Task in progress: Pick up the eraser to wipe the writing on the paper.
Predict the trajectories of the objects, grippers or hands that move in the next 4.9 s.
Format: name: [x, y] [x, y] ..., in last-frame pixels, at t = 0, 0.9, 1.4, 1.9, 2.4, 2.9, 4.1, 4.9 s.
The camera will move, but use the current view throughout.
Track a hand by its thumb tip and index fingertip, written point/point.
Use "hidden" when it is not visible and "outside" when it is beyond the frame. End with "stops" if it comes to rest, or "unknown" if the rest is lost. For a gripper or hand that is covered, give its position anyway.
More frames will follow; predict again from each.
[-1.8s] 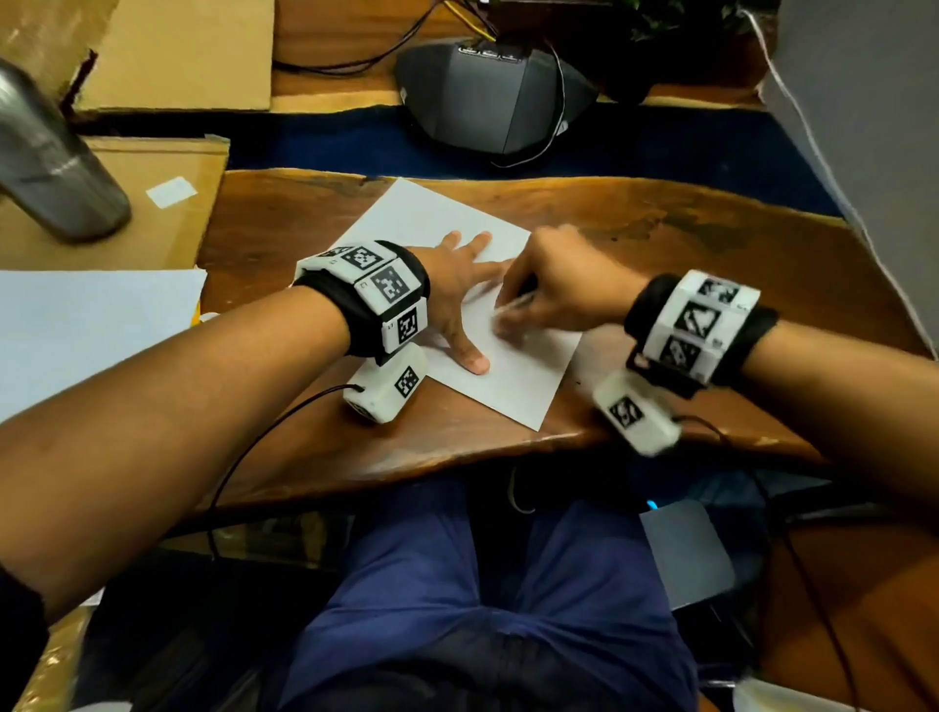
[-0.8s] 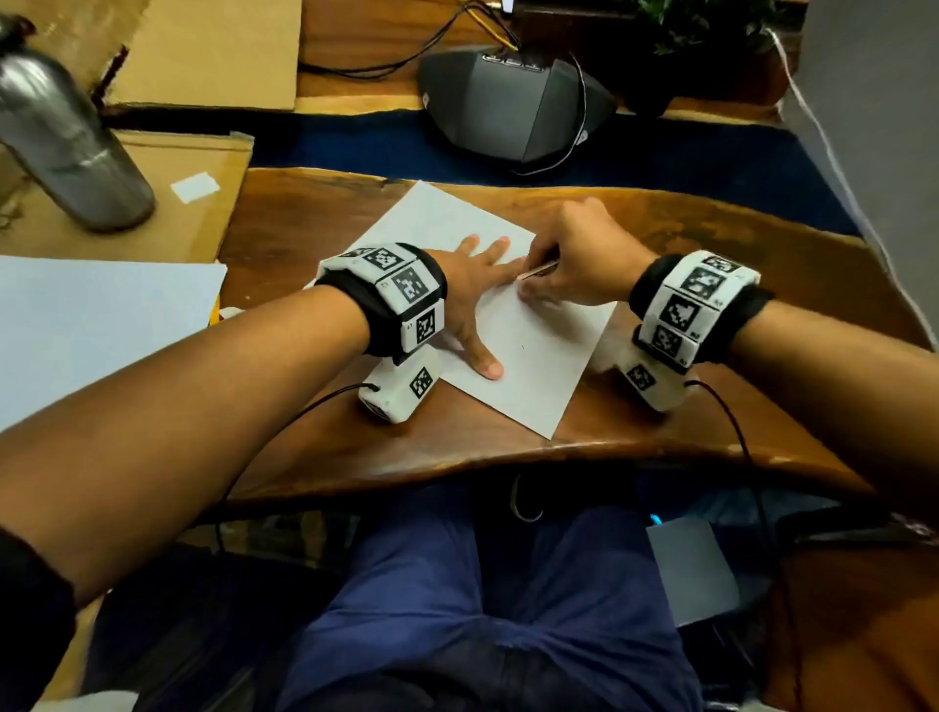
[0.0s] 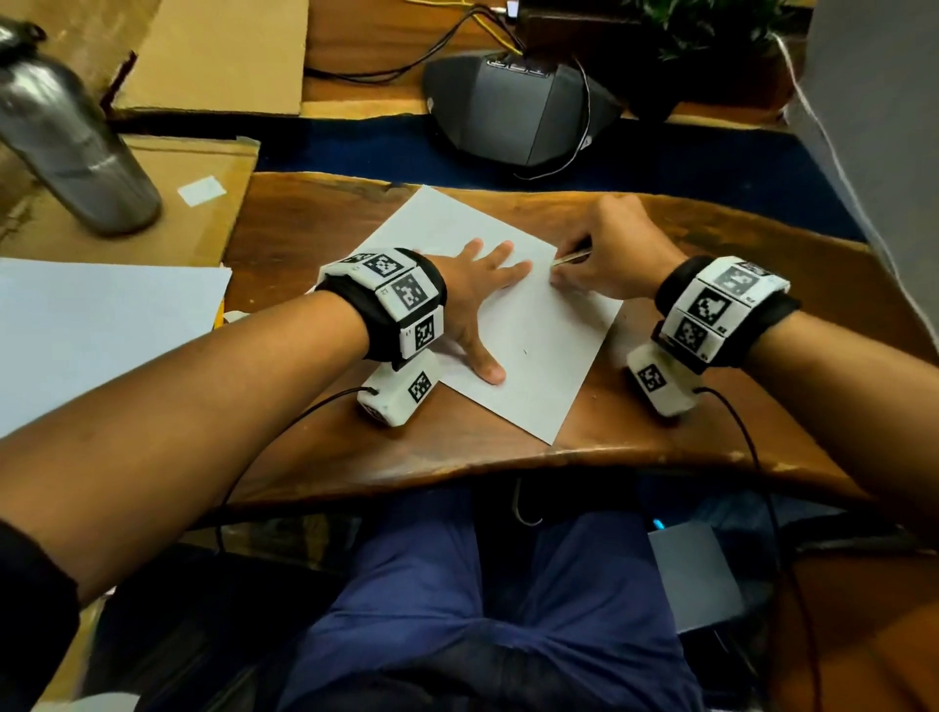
small white eraser: [568, 260] [587, 334] [590, 332] [545, 269] [546, 305] [552, 336] [557, 304] [544, 311]
white paper sheet with faint pencil marks: [484, 311] [547, 309] [580, 317] [589, 317] stops
left hand: [495, 384]/[527, 258] [466, 285]/[450, 255] [528, 396]/[494, 276] [505, 376]/[518, 257] stops
right hand: [552, 277]/[558, 269] [569, 346]/[568, 336] [571, 348]/[576, 336] [528, 288]/[533, 274] [531, 325]/[535, 313] [536, 356]/[537, 344] [538, 324]/[541, 313] [524, 334]/[533, 322]

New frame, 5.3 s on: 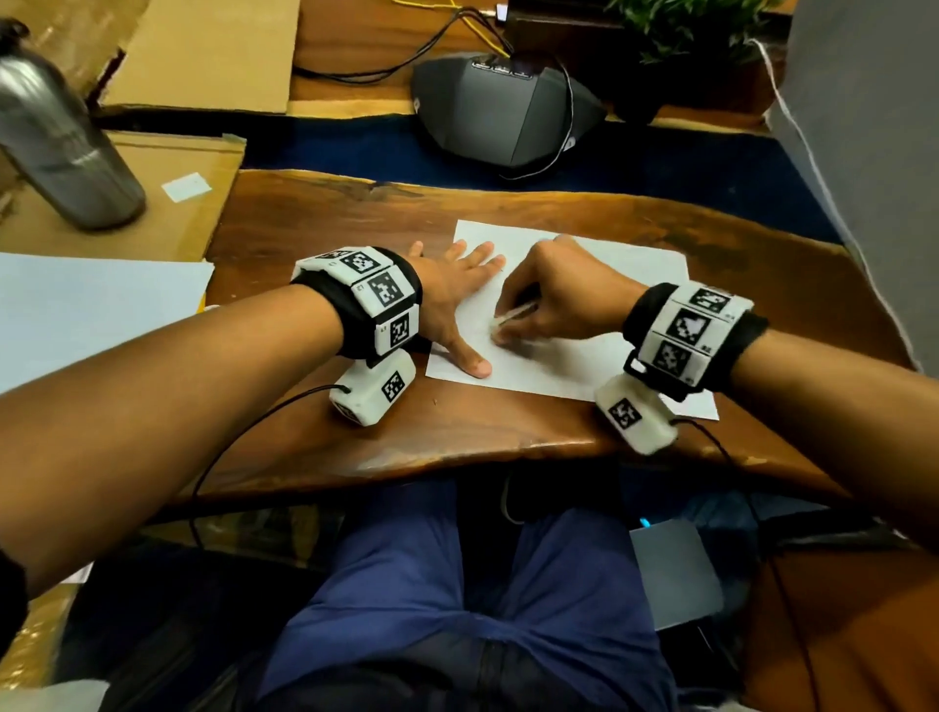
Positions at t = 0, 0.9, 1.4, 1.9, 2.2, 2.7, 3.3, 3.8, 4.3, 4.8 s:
small white eraser: [512, 314] [506, 292] [503, 316] [530, 305] hidden hidden hidden hidden hidden hidden
left hand: [485, 371]/[499, 255] [481, 376]/[497, 254] [482, 376]/[491, 252] [485, 376]/[495, 253] [482, 333]/[465, 252] [518, 446]/[503, 335] [538, 378]/[543, 296] [568, 357]/[547, 257] [480, 325]/[435, 264] [480, 348]/[480, 238]
right hand: [497, 333]/[503, 322] [495, 312]/[503, 306] [495, 332]/[501, 326] [514, 320]/[523, 315] [571, 303]/[586, 307] [571, 304]/[582, 305] [569, 304]/[584, 305] [569, 303]/[583, 304] [570, 304]/[585, 307] [526, 269]/[535, 264]

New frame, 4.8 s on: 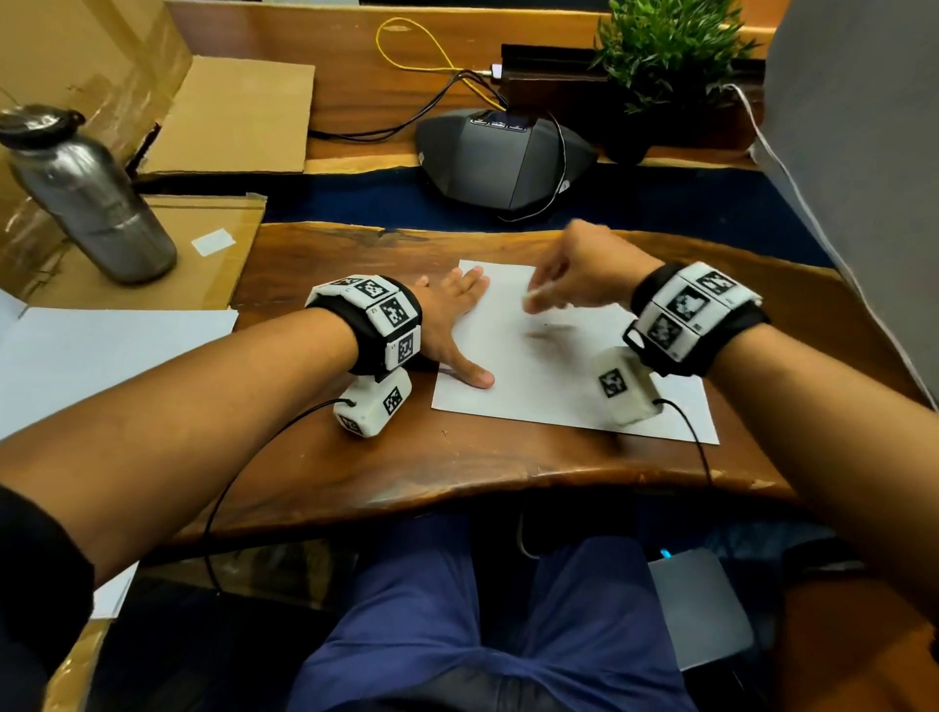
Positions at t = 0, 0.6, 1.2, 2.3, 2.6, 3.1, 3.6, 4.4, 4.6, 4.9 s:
small white eraser: hidden hidden hidden [559, 293] [550, 315] [540, 315] [541, 313] [538, 331] [546, 315] [542, 332]
left hand: [488, 381]/[484, 277] [489, 383]/[483, 274] [489, 381]/[482, 276] [510, 397]/[521, 286] [508, 400]/[531, 291] [507, 400]/[533, 291] stops
right hand: [528, 305]/[537, 299] [489, 289]/[495, 284] [578, 324]/[589, 321] [553, 305]/[551, 302] [543, 323]/[546, 317] [538, 323]/[540, 320] [536, 322]/[541, 321] [535, 340]/[538, 335] [540, 328]/[543, 325] [535, 342]/[541, 339]

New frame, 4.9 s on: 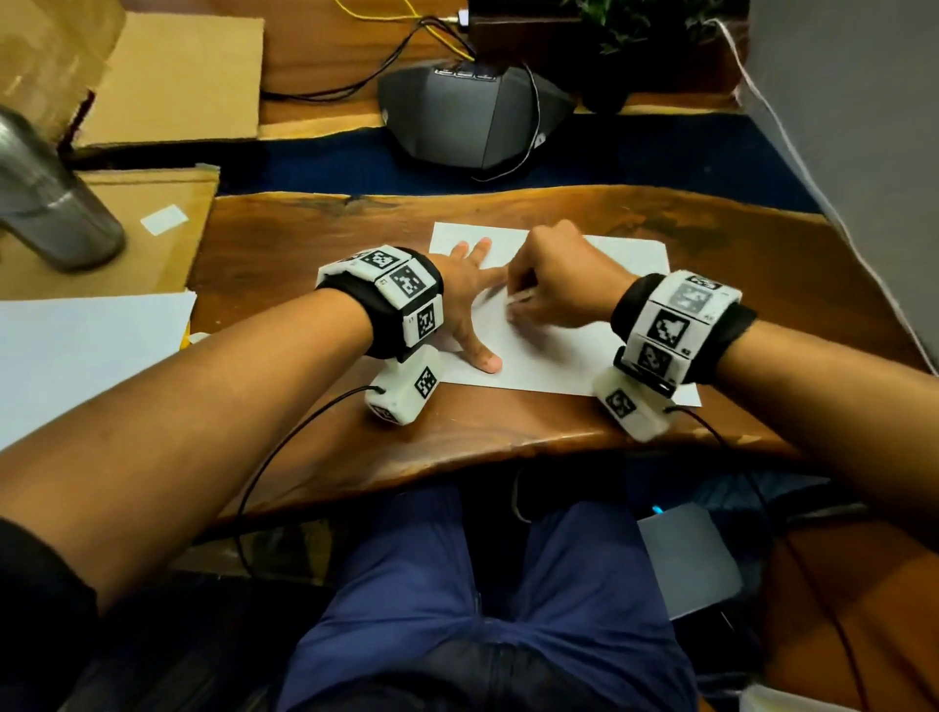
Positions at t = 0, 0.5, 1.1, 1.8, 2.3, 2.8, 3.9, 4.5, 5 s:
small white eraser: [521, 297] [527, 287] [513, 312] [532, 282] [533, 295] [514, 332] [522, 310] [528, 316] [546, 272]
left hand: [490, 372]/[512, 262] [491, 372]/[516, 262] [493, 368]/[518, 252] [494, 380]/[532, 262] [495, 378]/[532, 266] [495, 373]/[526, 256] [487, 384]/[525, 262] stops
right hand: [514, 307]/[520, 304] [518, 303]/[523, 295] [510, 328]/[513, 324] [524, 298]/[532, 292] [521, 316]/[532, 310] [507, 351]/[515, 342] [510, 331]/[514, 321] [517, 333]/[522, 325] [532, 288]/[540, 284]

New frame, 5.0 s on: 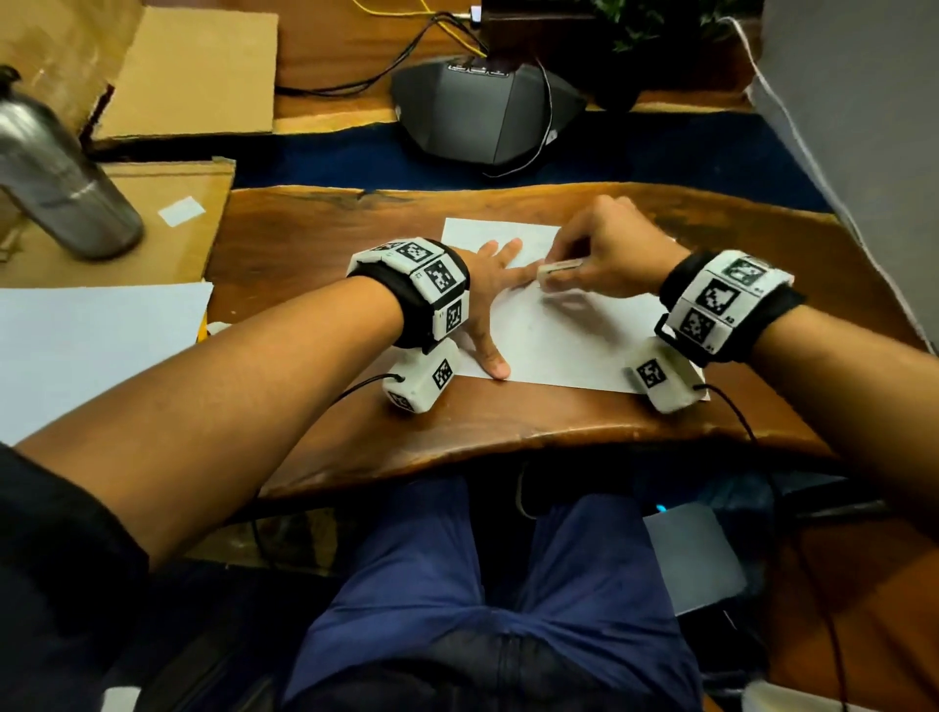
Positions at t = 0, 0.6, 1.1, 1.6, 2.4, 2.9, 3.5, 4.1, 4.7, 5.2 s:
small white eraser: [558, 267] [591, 278] [592, 278] [583, 275] [551, 273] [597, 269] [612, 271] stops
left hand: [495, 377]/[541, 262] [562, 476]/[599, 348] [571, 436]/[569, 333] [517, 362]/[518, 265] [517, 362]/[525, 263] [517, 365]/[515, 267] [605, 435]/[606, 331] [563, 406]/[545, 301] [581, 370]/[558, 279] [517, 320]/[451, 239]
right hand: [543, 283]/[551, 279] [572, 301]/[587, 294] [573, 302]/[588, 293] [564, 296]/[571, 288] [537, 289]/[540, 282] [584, 286]/[590, 285] [598, 292]/[606, 289] stops

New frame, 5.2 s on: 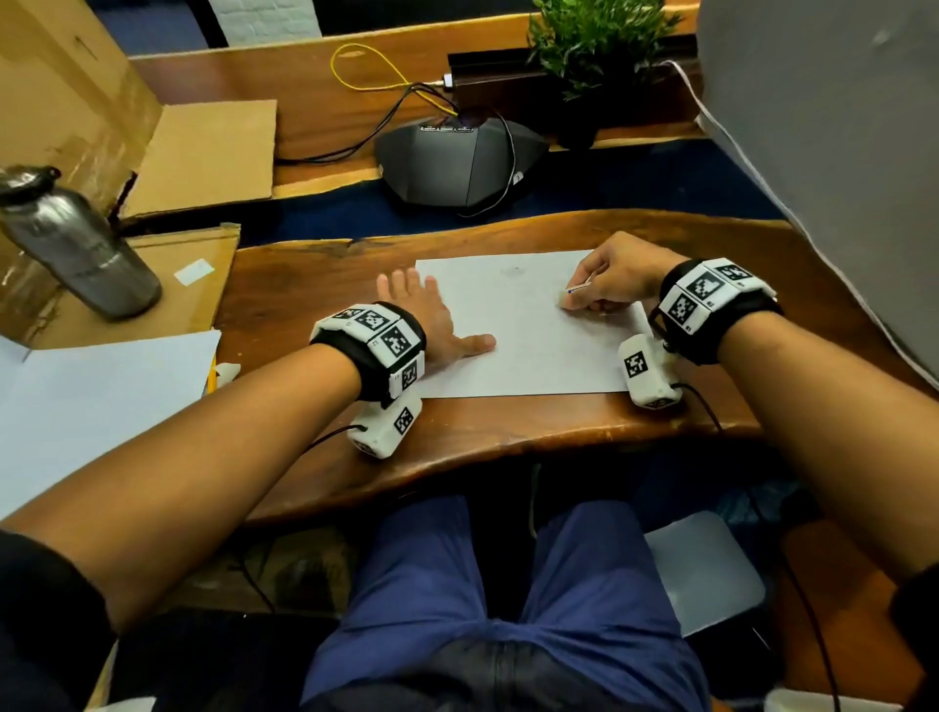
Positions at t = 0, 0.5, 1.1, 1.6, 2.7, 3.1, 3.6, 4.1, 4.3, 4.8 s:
small white eraser: [575, 289] [513, 249] [506, 250] [501, 257] [497, 273] [525, 250] [512, 268] [502, 280] [553, 247] [567, 267]
left hand: [493, 341]/[430, 275] [500, 354]/[479, 263] [504, 356]/[481, 262] [504, 356]/[477, 263] [510, 359]/[495, 260] [510, 358]/[494, 257] [512, 359]/[500, 256] [512, 360]/[501, 259] [508, 360]/[496, 258] [503, 352]/[462, 276]
right hand: [561, 307]/[573, 306] [513, 258]/[520, 255] [506, 259]/[514, 259] [501, 264]/[508, 266] [494, 285]/[505, 282] [520, 263]/[530, 257] [510, 279]/[518, 276] [503, 293]/[509, 291] [545, 258]/[557, 259] [556, 280]/[569, 279]

